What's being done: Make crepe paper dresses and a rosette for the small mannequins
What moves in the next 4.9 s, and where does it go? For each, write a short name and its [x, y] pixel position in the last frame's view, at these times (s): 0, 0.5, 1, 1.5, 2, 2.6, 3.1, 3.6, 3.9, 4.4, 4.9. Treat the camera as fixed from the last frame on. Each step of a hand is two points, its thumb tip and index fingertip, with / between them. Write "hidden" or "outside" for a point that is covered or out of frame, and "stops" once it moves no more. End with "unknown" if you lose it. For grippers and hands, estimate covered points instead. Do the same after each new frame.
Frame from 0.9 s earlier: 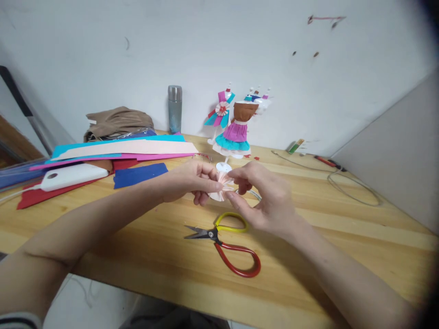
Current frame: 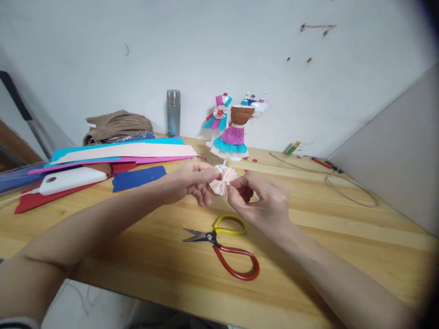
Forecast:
pale pink pleated paper rosette: [223, 181] [220, 177] [218, 176] [220, 192] [218, 194] [216, 182] [215, 197] [216, 180] [215, 183] [216, 198] [214, 196]
left hand: [226, 174]/[220, 183] [231, 185]/[219, 197] [226, 187]/[219, 190] [222, 202]/[213, 202] [219, 206]/[211, 207] [220, 194]/[213, 198] [217, 208]/[209, 209] [226, 186]/[219, 187] [225, 189]/[217, 191] [220, 205]/[214, 207] [224, 204]/[217, 204]
right hand: [233, 185]/[235, 197] [226, 183]/[225, 193] [237, 182]/[232, 187] [230, 186]/[235, 197] [217, 192]/[229, 199] [223, 189]/[228, 188] [224, 193]/[233, 201] [225, 184]/[231, 191] [220, 187]/[228, 193] [223, 193]/[229, 199] [223, 197]/[219, 197]

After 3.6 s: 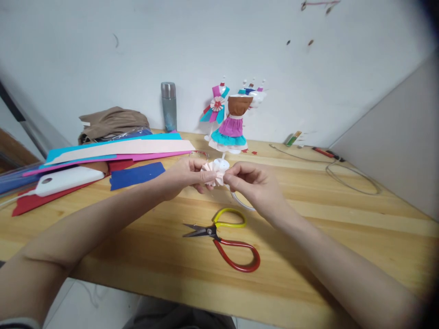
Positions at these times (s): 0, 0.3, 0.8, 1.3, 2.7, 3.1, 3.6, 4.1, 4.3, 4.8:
pale pink pleated paper rosette: [213, 175] [212, 177] [214, 193] [212, 191] [211, 172] [214, 180] [217, 173] [211, 179] stops
left hand: [223, 180]/[216, 181] [222, 183]/[215, 185] [218, 199]/[212, 202] [222, 198]/[215, 199] [223, 181]/[212, 177] [224, 189]/[216, 186] [220, 186]/[216, 183] [220, 189]/[217, 179] [216, 188]/[213, 181] [215, 190]/[217, 172]
right hand: [222, 177]/[229, 185] [218, 181]/[226, 187] [220, 187]/[227, 193] [220, 191]/[217, 192] [217, 177]/[225, 182] [216, 180]/[228, 188] [219, 177]/[235, 186] [213, 181]/[224, 186] [212, 181]/[223, 185] [213, 185]/[220, 185]

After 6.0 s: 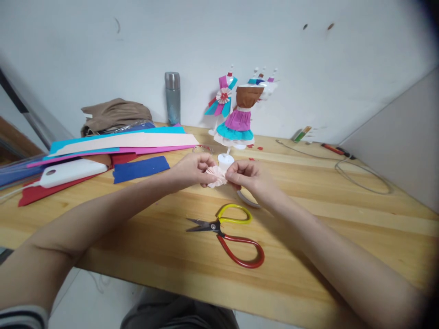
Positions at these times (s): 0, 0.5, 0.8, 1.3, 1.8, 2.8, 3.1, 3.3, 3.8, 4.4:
pale pink pleated paper rosette: [217, 175] [217, 175] [218, 178] [220, 183] [225, 177] [225, 172] [225, 174] [224, 174] [220, 166] [214, 170]
left hand: [217, 184]/[212, 172] [219, 183]/[216, 170] [218, 187]/[215, 175] [220, 192]/[220, 185] [227, 180]/[220, 182] [221, 180]/[218, 173] [221, 174]/[219, 169] [227, 178]/[222, 175] [224, 177]/[217, 172] [224, 174]/[218, 175]
right hand: [221, 176]/[230, 180] [218, 179]/[226, 181] [222, 175]/[227, 177] [220, 177]/[225, 175] [226, 170]/[233, 172] [218, 183]/[221, 186] [220, 186]/[221, 186] [219, 187]/[221, 188] [223, 180]/[226, 184] [216, 177]/[224, 184]

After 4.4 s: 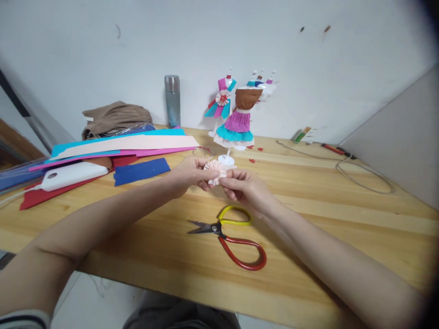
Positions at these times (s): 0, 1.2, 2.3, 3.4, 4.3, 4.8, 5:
pale pink pleated paper rosette: [215, 172] [213, 165] [216, 178] [216, 169] [218, 196] [216, 191] [216, 187]
left hand: [224, 176]/[218, 177] [224, 168]/[220, 169] [224, 185]/[219, 183] [223, 177]/[213, 182] [219, 203]/[207, 200] [214, 197]/[207, 197] [220, 188]/[207, 192]
right hand: [217, 179]/[224, 185] [221, 175]/[224, 180] [219, 177]/[224, 178] [219, 176]/[226, 182] [223, 190]/[224, 194] [226, 190]/[229, 196] [225, 185]/[230, 190]

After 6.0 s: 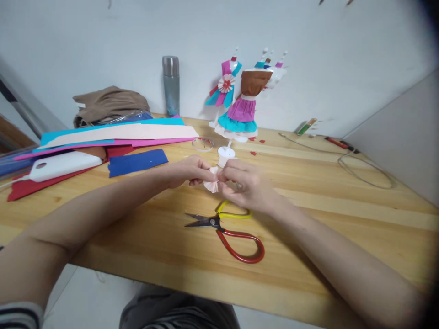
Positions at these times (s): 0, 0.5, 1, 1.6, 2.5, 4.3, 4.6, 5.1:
pale pink pleated paper rosette: [213, 180] [216, 167] [213, 170] [216, 177] [217, 178] [217, 183] stops
left hand: [218, 183]/[204, 186] [221, 171]/[212, 180] [220, 173]/[213, 179] [218, 180]/[216, 180] [216, 188]/[214, 183] [214, 191]/[214, 188] stops
right hand: [221, 182]/[226, 189] [225, 172]/[230, 179] [235, 159]/[240, 170] [260, 156]/[263, 157] [263, 157]/[263, 153] [199, 144]/[201, 147] [205, 151]/[204, 154] [254, 151]/[255, 154]

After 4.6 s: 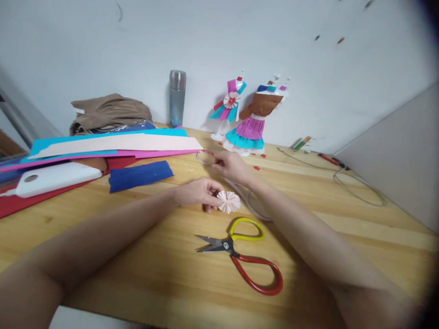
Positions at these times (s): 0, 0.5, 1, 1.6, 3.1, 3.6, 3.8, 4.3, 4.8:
pale pink pleated paper rosette: [228, 201] [230, 202] [226, 186] [223, 184] [221, 181] [221, 179] [222, 179] [219, 176] [221, 179]
small red paper piece: [257, 167] [257, 167] [247, 172] [226, 184] [221, 182] [221, 183] [222, 184] [219, 180] [222, 183]
left hand: [229, 211]/[223, 207] [230, 212]/[223, 207] [228, 193]/[224, 190] [226, 190]/[225, 187] [229, 188]/[225, 185] [223, 187]/[224, 182] [223, 186]/[224, 183] [222, 183]/[220, 179] [223, 185]/[223, 182]
right hand: [212, 165]/[211, 169] [259, 167]/[259, 169] [246, 170]/[250, 172] [229, 185]/[227, 188] [228, 181]/[233, 185] [225, 182]/[229, 186] stops

